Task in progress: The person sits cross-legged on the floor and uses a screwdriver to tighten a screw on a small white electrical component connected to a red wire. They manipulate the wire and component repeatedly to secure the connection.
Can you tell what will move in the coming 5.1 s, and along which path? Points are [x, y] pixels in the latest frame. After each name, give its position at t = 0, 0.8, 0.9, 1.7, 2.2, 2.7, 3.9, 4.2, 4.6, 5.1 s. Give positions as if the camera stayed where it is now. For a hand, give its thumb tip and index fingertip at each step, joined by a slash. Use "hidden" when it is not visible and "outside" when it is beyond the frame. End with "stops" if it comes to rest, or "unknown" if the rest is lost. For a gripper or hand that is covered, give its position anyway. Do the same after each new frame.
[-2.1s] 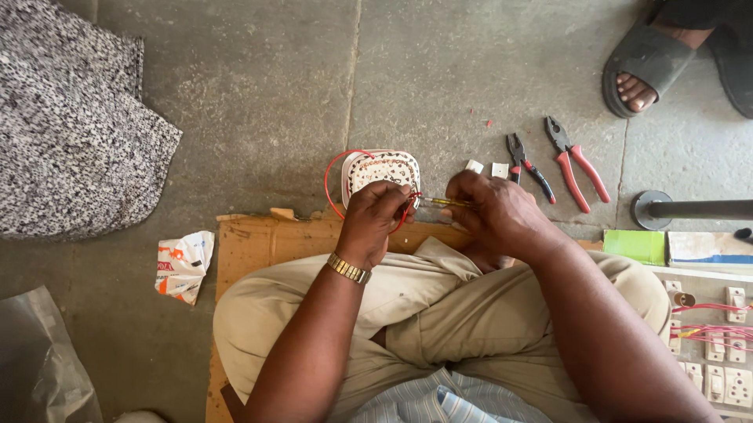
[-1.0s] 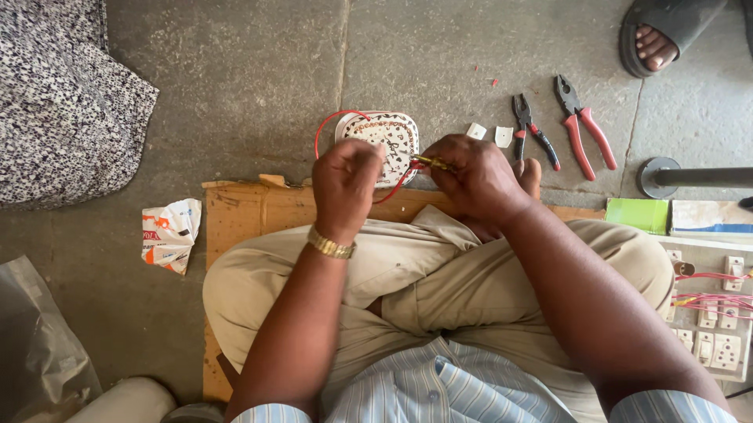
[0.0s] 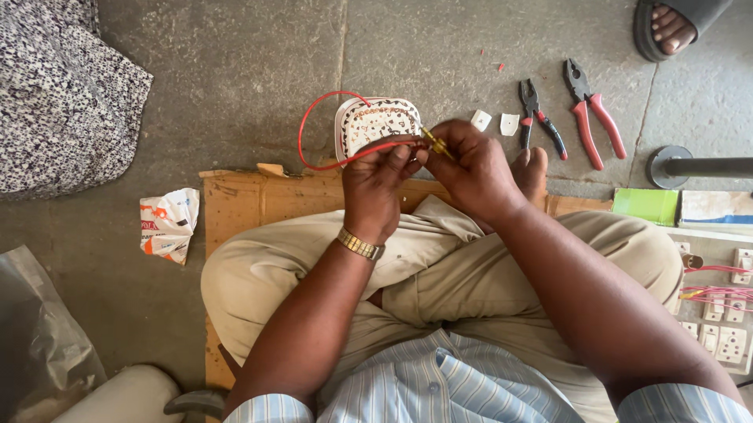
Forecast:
yellow screwdriver: [440, 146] [456, 131] [451, 131] [439, 143] [443, 140] [451, 153] [453, 140] [451, 152] [448, 157] [461, 159]
red wire: [299, 141] [297, 139] [298, 144] [296, 140] [292, 134] [288, 143] [285, 143] [295, 143] [305, 126] [313, 104]
small dark red electrical connector: [419, 147] [417, 147] [420, 149] [426, 177] [422, 167] [400, 147] [399, 156] [421, 200] [410, 197] [404, 193]
left hand: [403, 146]/[411, 138] [397, 142]/[405, 137] [406, 149]/[415, 146] [415, 166]/[421, 166] [408, 161]/[414, 158] [384, 140]/[390, 138] [384, 140]/[394, 142] [419, 181]/[423, 191] [399, 206]/[412, 186] [397, 198]/[400, 185]
right hand: [423, 157]/[428, 140] [433, 142]/[440, 119] [427, 153]/[434, 127] [433, 157]/[435, 140] [429, 153]/[438, 140] [453, 162]/[456, 143] [459, 158]/[454, 131] [420, 177]/[422, 165] [418, 178]/[423, 172] [423, 177]/[432, 173]

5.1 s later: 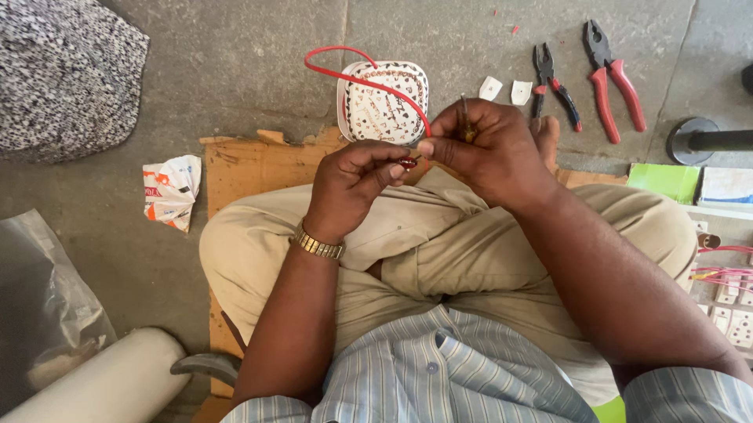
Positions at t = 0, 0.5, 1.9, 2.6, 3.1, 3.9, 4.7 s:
yellow screwdriver: [466, 128] [461, 129] [444, 139] [446, 136] [420, 156] [429, 156] [428, 157]
red wire: [313, 67] [308, 65] [300, 78] [279, 85] [273, 89] [278, 94] [279, 98]
small dark red electrical connector: [406, 163] [413, 166] [413, 174] [384, 152] [374, 142] [384, 146] [382, 151]
left hand: [399, 169]/[402, 156] [405, 170]/[410, 157] [403, 164]/[409, 162] [371, 144]/[375, 140] [356, 137]/[361, 129] [369, 141]/[374, 134] [368, 142]/[376, 141]
right hand: [426, 146]/[436, 143] [420, 146]/[432, 143] [410, 158]/[415, 153] [436, 148]/[439, 117] [428, 164]/[420, 145] [433, 168]/[429, 151] [416, 166]/[428, 148]

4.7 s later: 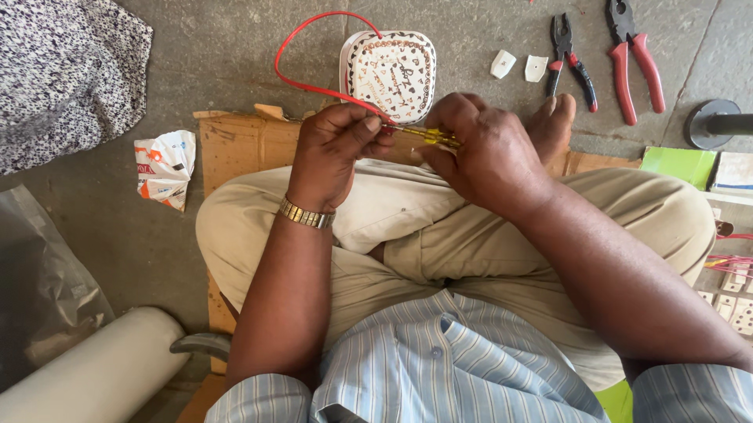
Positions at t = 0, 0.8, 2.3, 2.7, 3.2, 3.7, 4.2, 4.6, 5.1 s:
yellow screwdriver: [435, 137] [432, 133] [435, 133] [428, 141] [434, 143] [428, 148] [415, 134] [411, 135] [421, 143]
right hand: [422, 147]/[436, 127] [421, 146]/[440, 131] [425, 143]/[443, 130] [433, 149]/[426, 130] [434, 156]/[427, 134] [428, 156]/[414, 143] [438, 151]/[421, 130] [437, 157]/[419, 135] [428, 150]/[421, 135]

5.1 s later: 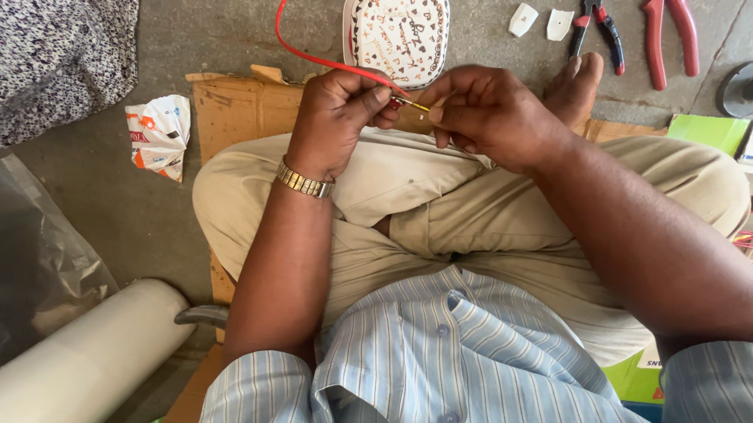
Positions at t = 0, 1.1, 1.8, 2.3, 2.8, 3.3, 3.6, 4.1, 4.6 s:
yellow screwdriver: [429, 112] [445, 101] [442, 106] [431, 112] [425, 116] [441, 113] [434, 113] [439, 106] [442, 111]
right hand: [437, 119]/[430, 103] [449, 116]/[443, 95] [445, 116]/[437, 96] [436, 113]/[432, 99] [435, 130]/[427, 108] [448, 123]/[447, 104] [437, 129]/[447, 103] [422, 121]/[448, 109] [427, 125]/[453, 104]

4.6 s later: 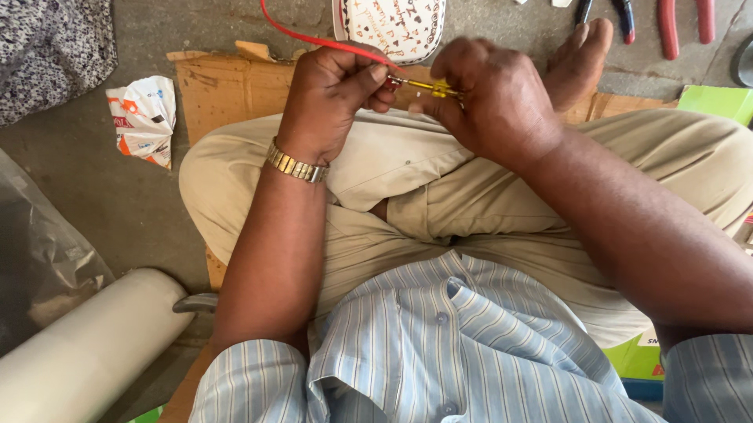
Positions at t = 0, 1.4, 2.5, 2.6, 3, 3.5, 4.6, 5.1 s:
yellow screwdriver: [440, 88] [441, 87] [441, 72] [442, 72] [431, 73] [439, 79] [428, 89] [408, 88]
red wire: [274, 24] [274, 24] [273, 26] [274, 26] [274, 26] [275, 28] [289, 30] [278, 30]
small dark red electrical connector: [392, 83] [393, 81] [392, 65] [392, 66] [395, 74] [392, 76] [392, 85] [386, 87]
left hand: [383, 66]/[390, 65] [381, 64]/[390, 64] [369, 53]/[383, 48] [369, 55]/[384, 48] [375, 58]/[386, 54] [376, 58]/[386, 57] [383, 66]/[392, 71] [377, 67]/[386, 69]
right hand: [425, 103]/[451, 80] [429, 95]/[450, 76] [455, 79]/[451, 68] [462, 78]/[454, 72] [467, 79]/[449, 74] [448, 88]/[449, 75] [431, 91]/[437, 80] [435, 110]/[414, 84]

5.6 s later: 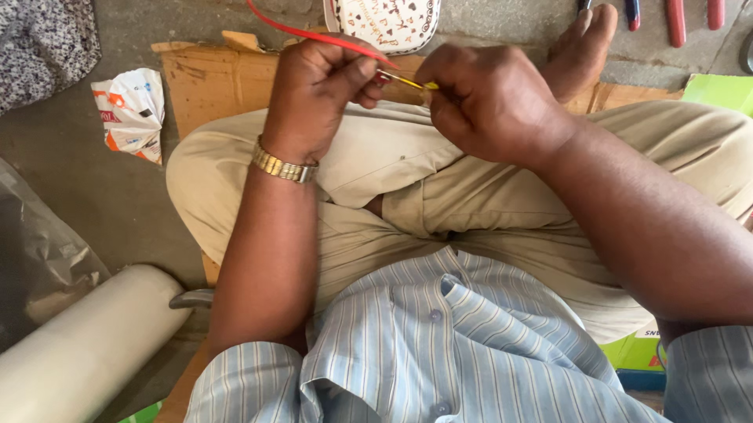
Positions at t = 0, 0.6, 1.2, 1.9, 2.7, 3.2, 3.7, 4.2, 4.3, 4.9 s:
yellow screwdriver: [428, 87] [416, 85] [412, 91] [418, 92] [409, 83] [416, 86] [401, 78] [418, 90] [420, 88] hidden
red wire: [266, 20] [255, 15] [263, 20] [264, 19] [267, 21] [276, 21] [276, 23] [286, 21] [298, 21] [277, 20]
small dark red electrical connector: [381, 78] [371, 79] [370, 81] [379, 83] [374, 76] [377, 77] [379, 75] [382, 82] [382, 81] [420, 80]
left hand: [374, 60]/[384, 62] [361, 59]/[368, 61] [364, 61]/[375, 66] [371, 64]/[379, 68] [369, 57]/[377, 62] [371, 58]/[379, 60] [370, 56]/[380, 61] [374, 64]/[381, 68] [375, 62]/[380, 68] [413, 81]/[400, 24]
right hand: [439, 98]/[431, 75] [419, 94]/[413, 76] [415, 101]/[397, 82] [422, 103]/[408, 83] [425, 100]/[412, 78] [427, 87]/[416, 79] [430, 100]/[421, 75] [428, 102]/[412, 80] [427, 97]/[409, 81] [423, 55]/[428, 52]

